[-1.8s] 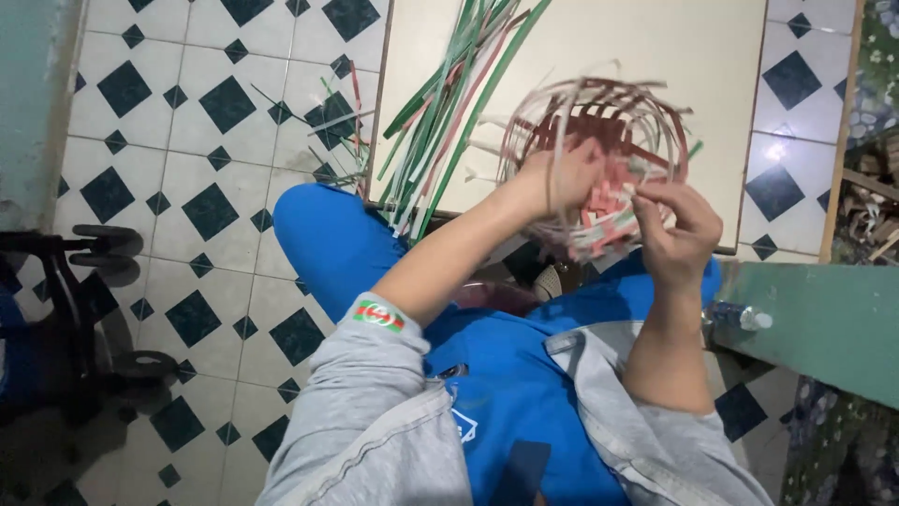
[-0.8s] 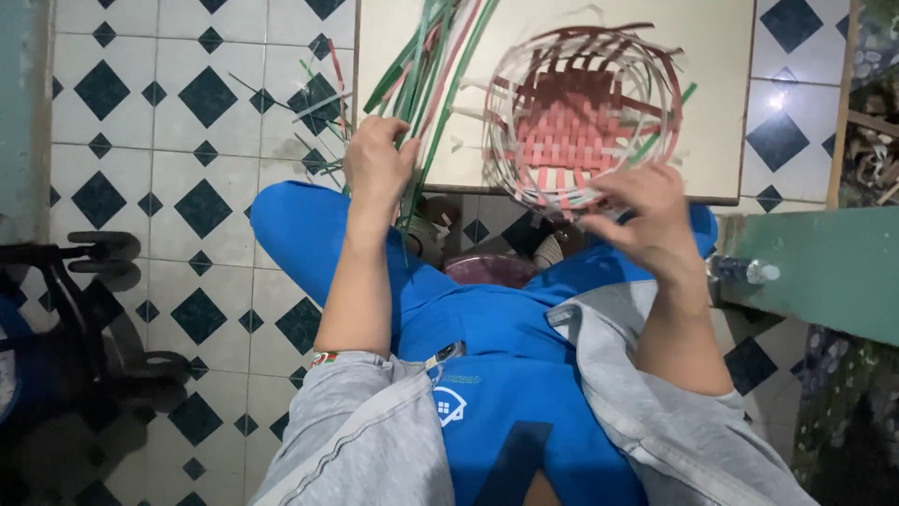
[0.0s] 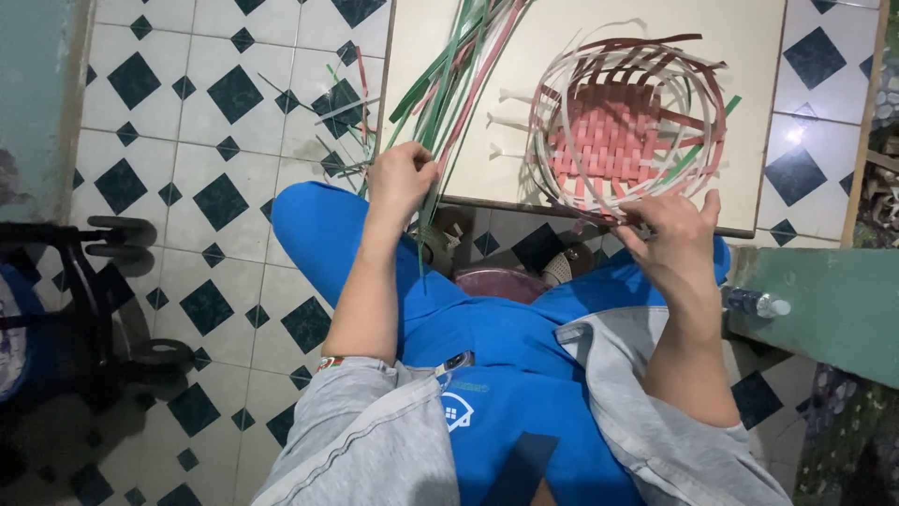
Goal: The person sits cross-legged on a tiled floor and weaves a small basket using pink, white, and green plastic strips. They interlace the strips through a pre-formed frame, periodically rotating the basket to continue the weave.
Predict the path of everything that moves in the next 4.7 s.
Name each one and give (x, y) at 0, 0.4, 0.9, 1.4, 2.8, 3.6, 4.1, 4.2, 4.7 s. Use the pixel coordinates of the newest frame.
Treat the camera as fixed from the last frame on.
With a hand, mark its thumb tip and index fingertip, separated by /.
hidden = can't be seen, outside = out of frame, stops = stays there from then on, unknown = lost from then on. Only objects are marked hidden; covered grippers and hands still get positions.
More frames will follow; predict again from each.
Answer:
pink and white woven basket: (627, 126) (628, 130) (628, 127) (640, 130) (627, 136) (622, 121) (609, 148) (612, 146) (590, 151)
pink plastic strip: (475, 87) (475, 87) (490, 62) (460, 49) (730, 160) (721, 222) (716, 259) (722, 264) (729, 235)
left hand: (438, 167)/(432, 161) (427, 158)/(418, 147) (437, 163)/(430, 162) (445, 143)/(448, 147) (594, 209)/(590, 213) (560, 62)/(557, 28) (553, 112)/(565, 69) (575, 134)/(600, 96) (574, 193)/(600, 166)
right hand: (617, 227)/(622, 209) (617, 230)/(619, 203) (620, 221)/(627, 199) (647, 206)/(659, 195) (727, 187)/(727, 182) (714, 116)/(714, 110) (715, 241)/(747, 205) (718, 247)/(756, 206) (726, 251)/(727, 232)

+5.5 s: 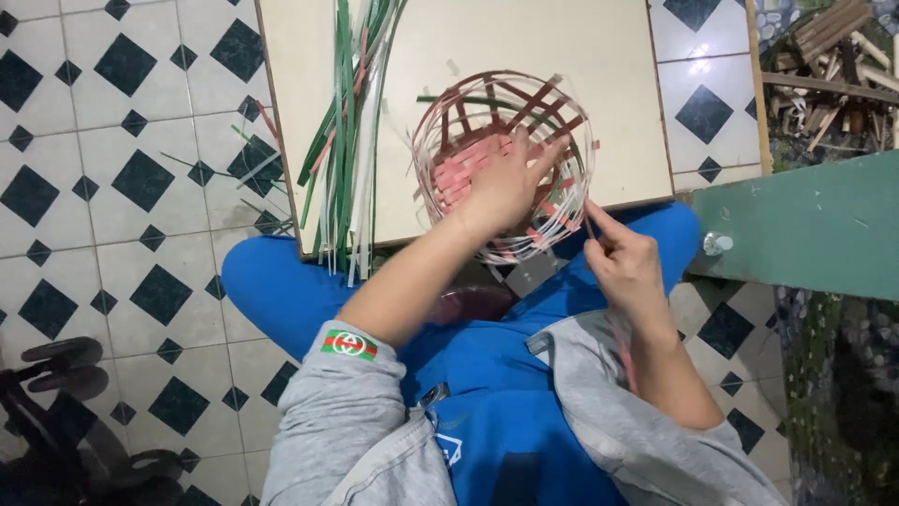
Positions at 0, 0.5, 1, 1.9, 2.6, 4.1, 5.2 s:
pink plastic strip: (615, 302) (619, 269) (600, 254) (619, 212) (606, 206) (600, 196) (605, 189)
left hand: (520, 191)/(560, 140) (539, 189)/(548, 137) (527, 171)/(556, 114) (521, 177)/(542, 110) (518, 179)/(548, 110) (519, 167)/(550, 122) (516, 168)/(540, 127)
right hand: (596, 241)/(589, 205) (615, 228)/(607, 191) (579, 192)/(570, 160) (577, 149)/(572, 133) (585, 109)/(586, 103) (547, 94)/(541, 96) (528, 80)/(537, 93)

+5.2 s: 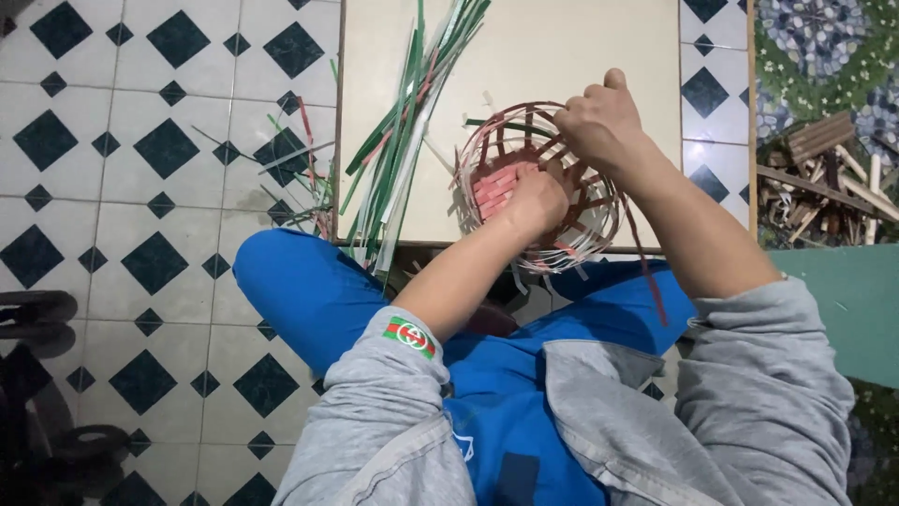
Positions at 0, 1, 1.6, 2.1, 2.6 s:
pink plastic strip: (632, 228) (631, 214) (633, 211) stops
left hand: (550, 196)/(577, 165) (552, 206)/(567, 178) (557, 195)/(559, 189) (565, 193)/(569, 178) (566, 200)/(581, 176)
right hand: (579, 118)/(585, 132) (558, 123)/(568, 131) (555, 121)/(560, 126) (567, 148)/(560, 140) (616, 282)/(603, 283)

